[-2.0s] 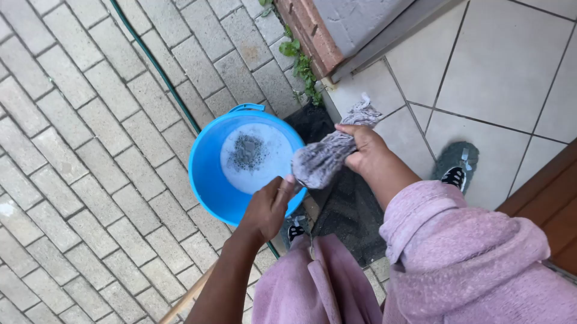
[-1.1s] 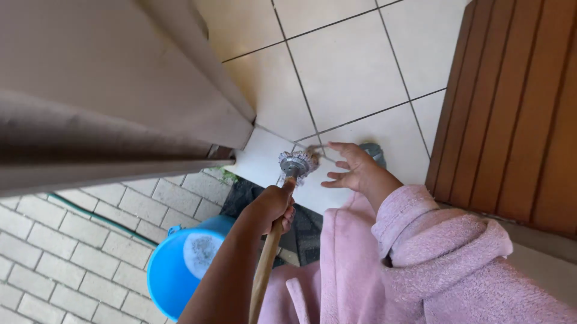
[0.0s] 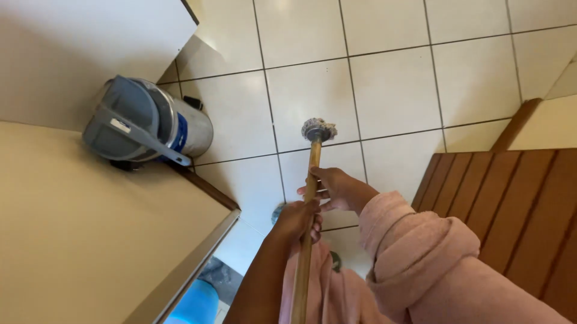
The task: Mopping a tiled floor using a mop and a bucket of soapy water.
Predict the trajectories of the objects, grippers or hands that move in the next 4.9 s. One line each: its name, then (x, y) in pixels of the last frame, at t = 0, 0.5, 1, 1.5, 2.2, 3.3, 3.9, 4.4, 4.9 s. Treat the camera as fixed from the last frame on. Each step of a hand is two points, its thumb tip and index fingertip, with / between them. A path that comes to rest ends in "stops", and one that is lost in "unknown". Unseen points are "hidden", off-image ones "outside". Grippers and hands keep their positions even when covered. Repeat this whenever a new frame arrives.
wooden-handled string mop: (311, 184) (308, 97) outside (363, 10) (285, 59) (358, 36) (266, 150) (278, 100) (299, 17)
left hand: (315, 204)/(316, 213) (316, 123)/(320, 141) (388, 6)/(384, 23) (379, 24)/(367, 31) (309, 83)/(300, 85) (378, 63)/(366, 66) unknown
right hand: (313, 166)/(307, 181) (305, 106)/(301, 111) outside/(366, 6) (359, 40)/(355, 47) (294, 94)/(295, 95) (359, 56)/(361, 51) (282, 179)/(281, 165) (289, 125)/(286, 111) (301, 30)/(300, 27)

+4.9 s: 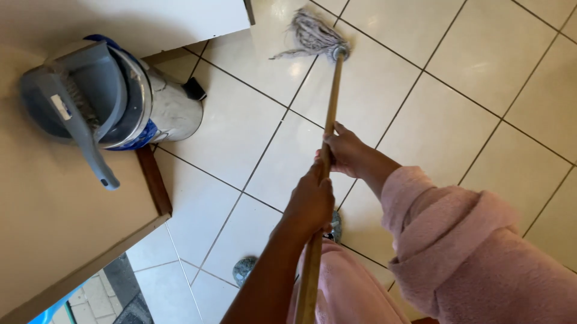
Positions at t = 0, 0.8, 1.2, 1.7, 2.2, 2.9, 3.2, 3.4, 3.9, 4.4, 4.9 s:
wooden-handled string mop: (329, 131) (237, 225) (157, 307) outside outside outside outside (202, 272) (244, 184) (355, 147) (308, 189)
left hand: (327, 180)/(319, 159) outside/(219, 298) outside outside outside outside outside outside (252, 258)/(245, 233) (351, 206)/(343, 167) (292, 266)/(289, 241)
right hand: (325, 137)/(331, 125) (232, 253)/(249, 228) outside/(180, 311) outside outside outside outside/(194, 301) (211, 285)/(225, 253) (247, 207)/(255, 187) (352, 161)/(350, 153) (302, 208)/(307, 194)

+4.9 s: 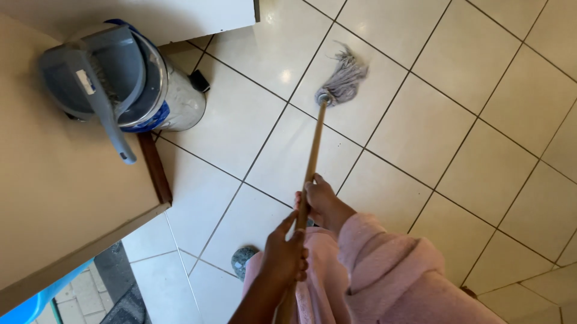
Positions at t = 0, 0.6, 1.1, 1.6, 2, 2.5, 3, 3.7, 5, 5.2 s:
wooden-handled string mop: (312, 167) (233, 223) (368, 180) (450, 218) (356, 193) (224, 228) (327, 214) (449, 241) (321, 236) (374, 219)
left hand: (301, 231)/(296, 212) (203, 323)/(201, 300) (367, 243)/(365, 209) (415, 240)/(415, 216) (327, 248)/(329, 224) outside/(173, 292) (307, 283)/(297, 258) (437, 269)/(441, 246) unknown
right hand: (306, 186)/(309, 175) (217, 257)/(218, 252) (347, 201)/(345, 192) (422, 227)/(420, 223) (336, 202)/(332, 198) (199, 269)/(210, 252) (303, 230)/(309, 216) (421, 240)/(418, 234) (296, 265)/(309, 248) (346, 231)/(354, 220)

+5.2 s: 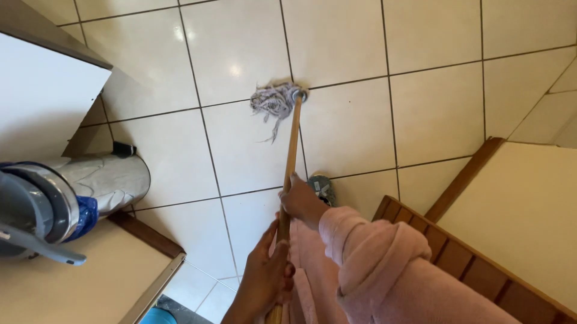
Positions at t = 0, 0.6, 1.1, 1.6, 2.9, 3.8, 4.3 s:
wooden-handled string mop: (290, 167) (390, 124) (308, 149) (233, 236) (416, 164) (232, 247) (291, 232)
left hand: (285, 241)/(281, 222) (375, 162)/(366, 146) (301, 217)/(294, 196) outside/(226, 305) (389, 204)/(390, 191) outside/(205, 317) (269, 314)/(267, 287)
right hand: (280, 192)/(291, 175) (376, 137)/(373, 134) (296, 171)/(298, 163) (243, 254)/(253, 230) (405, 173)/(403, 169) (222, 276)/(240, 255) (272, 252)/(284, 232)

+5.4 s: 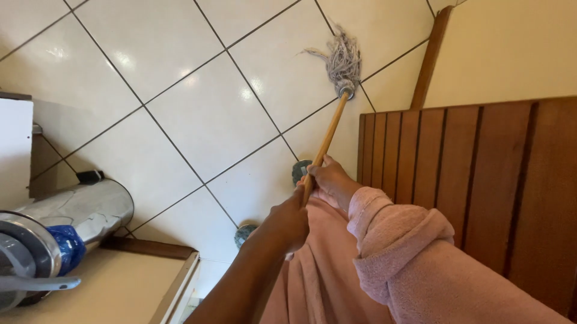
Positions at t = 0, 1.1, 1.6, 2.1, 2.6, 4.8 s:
wooden-handled string mop: (322, 153) (258, 190) (196, 188) (244, 208) (285, 193) (253, 241)
left hand: (302, 212)/(299, 183) (216, 244)/(221, 217) (175, 286)/(170, 257) (235, 303)/(230, 272) (261, 268)/(258, 234) unknown
right hand: (310, 167)/(311, 161) (245, 196)/(262, 186) (180, 226)/(201, 200) (228, 248)/(238, 225) (268, 210)/(279, 195) (230, 271)/(250, 246)

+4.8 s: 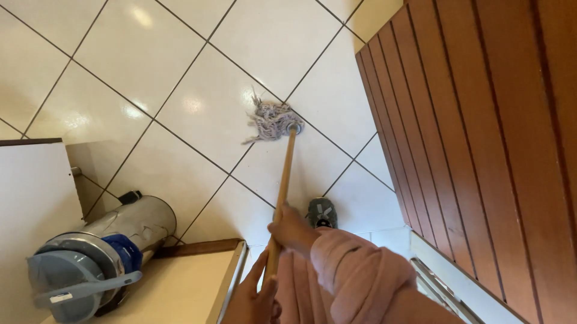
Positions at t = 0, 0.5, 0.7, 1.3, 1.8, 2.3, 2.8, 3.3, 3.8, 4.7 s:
wooden-handled string mop: (282, 192) (342, 184) (359, 213) (296, 195) (256, 248) (329, 226) (377, 235) (289, 273) (282, 312) (369, 230)
right hand: (268, 223)/(282, 199) (326, 202)/(329, 190) (341, 233)/(343, 219) (285, 217)/(299, 196) (257, 290)/(267, 256) (323, 241)/(325, 222) (372, 240)/(376, 219) (290, 287)/(295, 257) outside/(292, 322) (362, 246)/(367, 222)

